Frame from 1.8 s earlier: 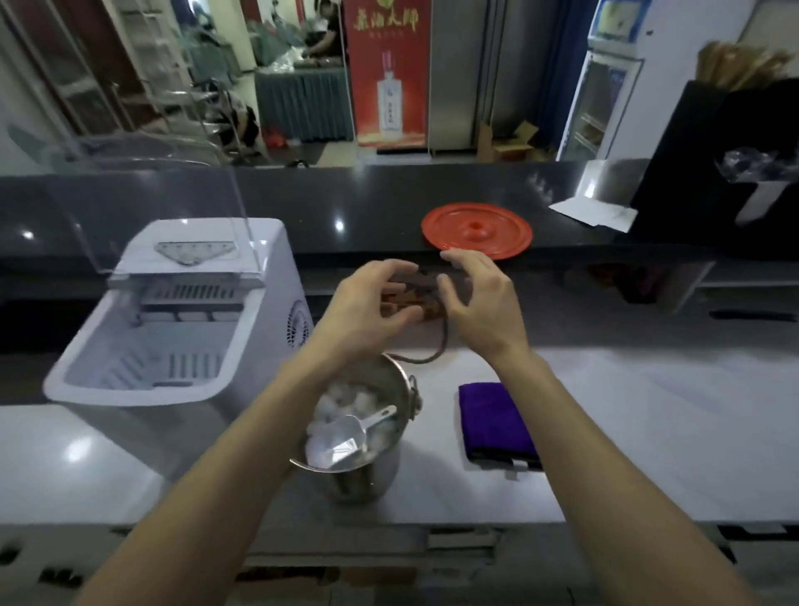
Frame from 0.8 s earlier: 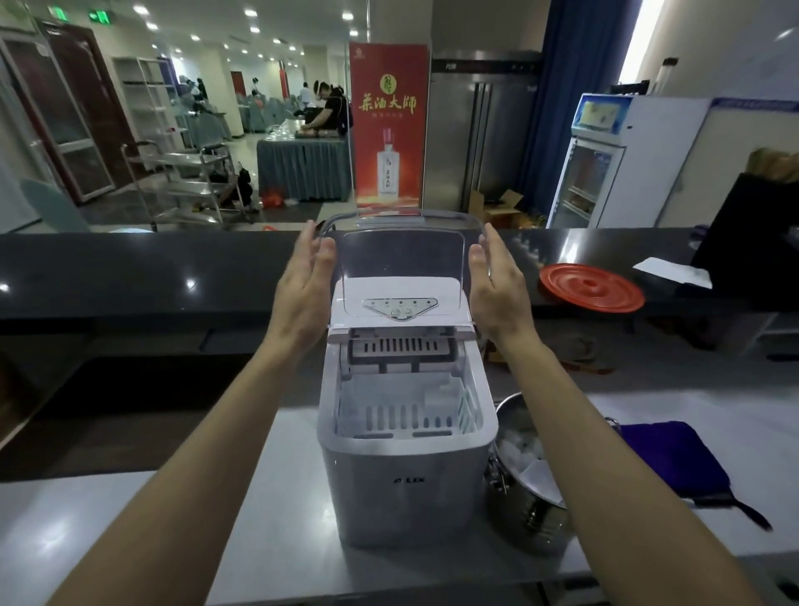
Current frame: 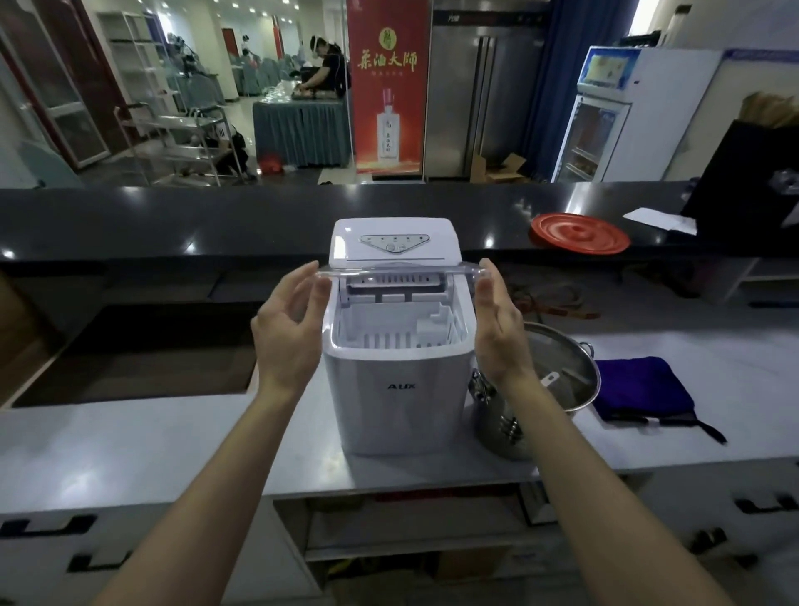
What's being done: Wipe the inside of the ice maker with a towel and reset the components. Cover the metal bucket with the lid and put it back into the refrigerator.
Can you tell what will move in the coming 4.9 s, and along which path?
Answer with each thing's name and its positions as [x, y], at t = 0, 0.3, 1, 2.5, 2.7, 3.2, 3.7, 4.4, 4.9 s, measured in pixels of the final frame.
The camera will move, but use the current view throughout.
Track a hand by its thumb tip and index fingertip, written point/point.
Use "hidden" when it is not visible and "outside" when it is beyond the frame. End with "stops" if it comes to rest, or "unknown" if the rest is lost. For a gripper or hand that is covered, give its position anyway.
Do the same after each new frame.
clear ice maker lid: [399, 271] [398, 313] stops
red round plastic lid: [579, 234] [579, 234] [579, 234] [577, 231] [585, 203] [590, 201] [556, 303] [528, 356] [516, 359]
left hand: [324, 276]/[317, 264] [343, 340]/[334, 312] [377, 276]/[380, 252] [536, 249]/[550, 227] [536, 229]/[536, 200] [536, 227]/[526, 195] [508, 317]/[493, 291] [495, 381]/[490, 380] [487, 386]/[464, 366]
right hand: [485, 276]/[484, 258] [462, 330]/[476, 300] [515, 274]/[516, 259] [618, 247]/[607, 238] [630, 220]/[626, 215] [651, 227]/[638, 223] [609, 308]/[626, 290] [569, 353]/[572, 336] [558, 351]/[558, 340]

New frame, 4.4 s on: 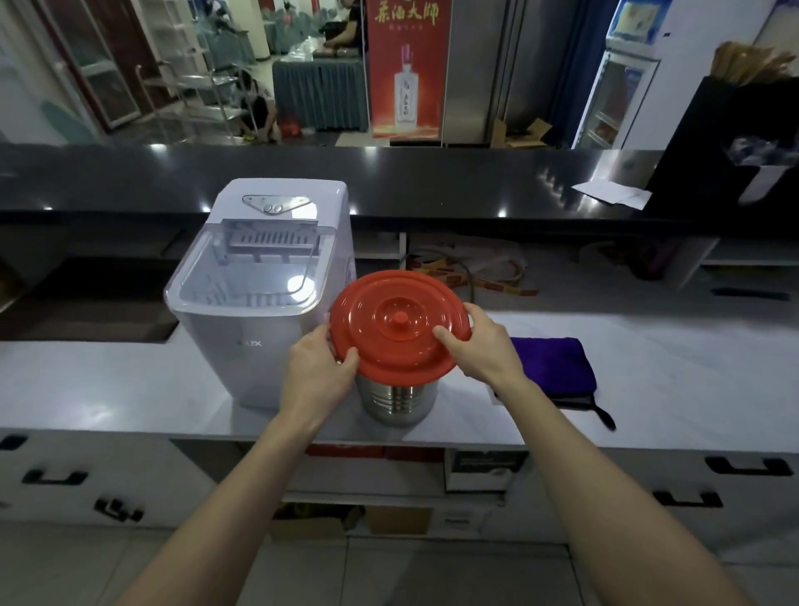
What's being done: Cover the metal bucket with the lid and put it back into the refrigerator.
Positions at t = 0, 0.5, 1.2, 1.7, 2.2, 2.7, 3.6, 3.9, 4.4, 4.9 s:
red round plastic lid: [399, 325] [399, 329] [428, 320] [426, 323] [426, 323] [455, 323] outside outside outside outside
steel ice bucket: [398, 394] [398, 394] [398, 394] [398, 394] [420, 393] [442, 395] outside outside outside outside
left hand: [351, 346]/[346, 344] [349, 350]/[335, 330] [374, 332]/[360, 307] [395, 315]/[366, 290] [397, 318]/[376, 289] [424, 315]/[404, 278] outside outside outside outside
right hand: [436, 324]/[454, 308] [428, 321]/[448, 312] [456, 322]/[485, 320] [459, 315]/[491, 297] [465, 315]/[477, 299] [497, 319]/[512, 298] outside outside outside outside

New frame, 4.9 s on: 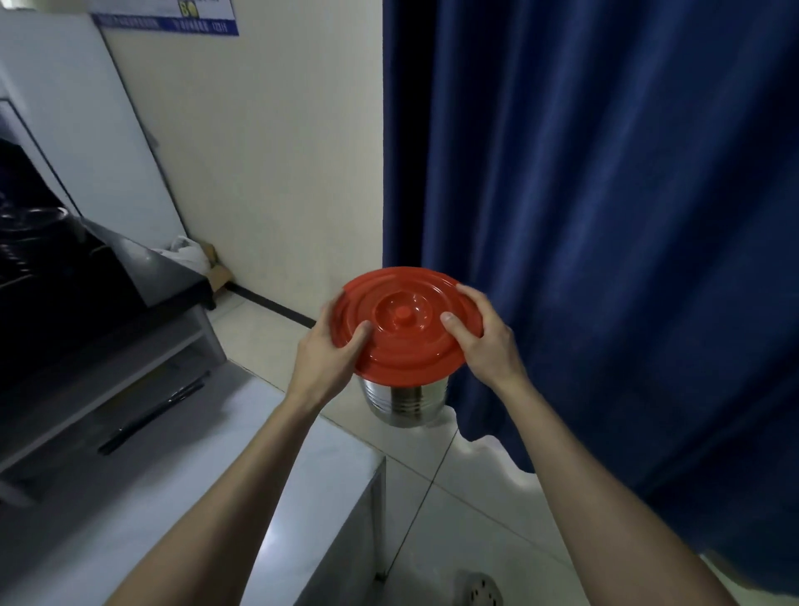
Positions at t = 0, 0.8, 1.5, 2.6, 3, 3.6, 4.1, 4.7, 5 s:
red round plastic lid: [404, 322] [338, 258] [235, 194] [125, 167] [41, 159] outside outside outside outside
steel ice bucket: [404, 397] [362, 306] [266, 238] [164, 206] [86, 199] outside outside outside outside
left hand: [369, 319]/[344, 288] [325, 251]/[292, 239] [219, 186]/[187, 173] [108, 160]/[74, 154] [20, 150]/outside outside outside outside unknown
right hand: [445, 310]/[456, 283] [370, 231]/[366, 216] [261, 165]/[254, 152] [143, 138]/[136, 132] [58, 134]/[49, 123] outside outside outside unknown

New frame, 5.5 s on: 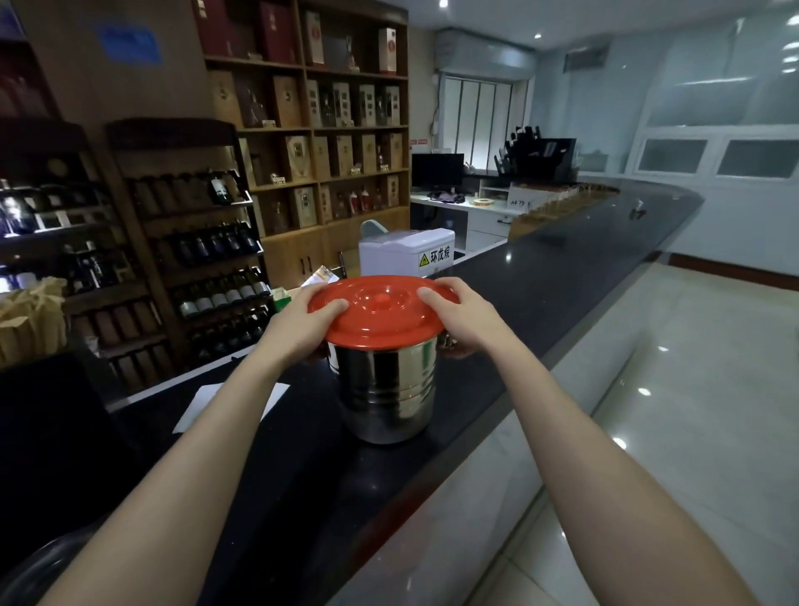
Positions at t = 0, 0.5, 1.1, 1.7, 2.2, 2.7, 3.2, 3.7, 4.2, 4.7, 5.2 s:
left hand: [344, 293]/[330, 278] [345, 289]/[330, 282] [458, 283]/[445, 245] outside unknown
right hand: [419, 284]/[432, 280] [424, 279]/[461, 273] [508, 294]/[549, 275] outside unknown

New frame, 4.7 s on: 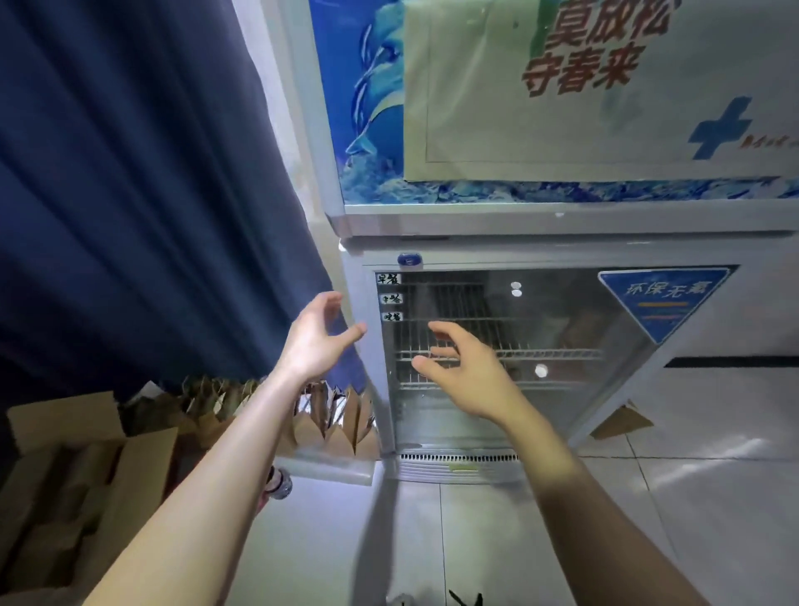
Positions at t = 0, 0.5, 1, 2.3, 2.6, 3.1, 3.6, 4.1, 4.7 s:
glass refrigerator door: [512, 350] [511, 352] [509, 354] [610, 543] outside outside outside outside outside
left hand: [365, 326]/[342, 297] [383, 276]/[351, 250] [385, 282]/[357, 266] [449, 586]/[428, 558] outside outside outside outside unknown
right hand: [416, 356]/[430, 319] [416, 304]/[425, 272] [416, 285]/[425, 251] [548, 579]/[585, 539] outside outside outside outside unknown

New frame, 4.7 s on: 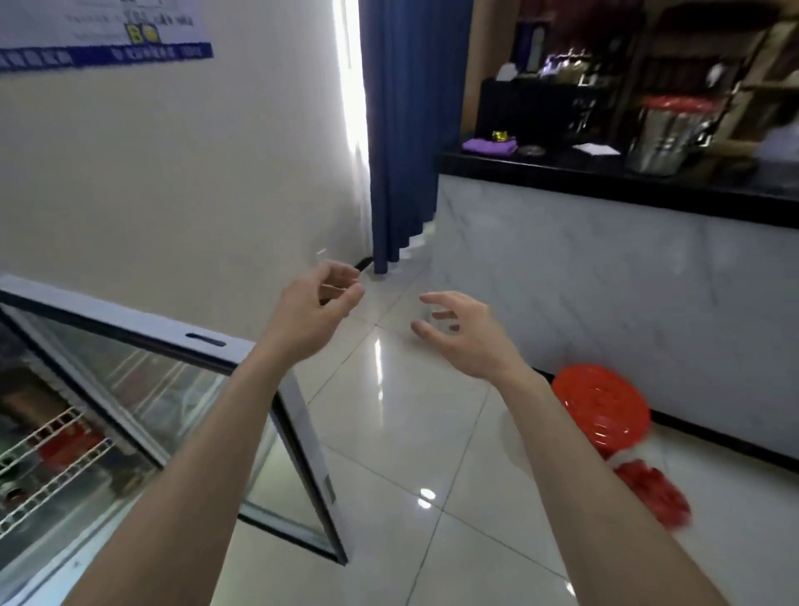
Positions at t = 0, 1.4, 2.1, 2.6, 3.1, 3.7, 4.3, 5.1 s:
red round plastic lid: [679, 104] [679, 104] [679, 104] [679, 104] [679, 104] [678, 116] [678, 118] [659, 101]
steel ice bucket: [667, 141] [667, 141] [667, 141] [667, 141] [667, 141] [649, 148] [648, 150] [633, 135]
left hand: [361, 285]/[359, 278] [580, 205]/[578, 201] [628, 142]/[630, 138] [638, 95]/[638, 90] [665, 82]/[668, 81] [671, 106]/[671, 100] [669, 103]/[662, 112] [647, 91]/[636, 99]
right hand: [412, 320]/[420, 296] [635, 208]/[642, 200] [687, 130]/[701, 124] [711, 91]/[728, 89] [712, 85]/[738, 94] [699, 113]/[738, 107] [698, 114]/[710, 133] [680, 97]/[697, 111]

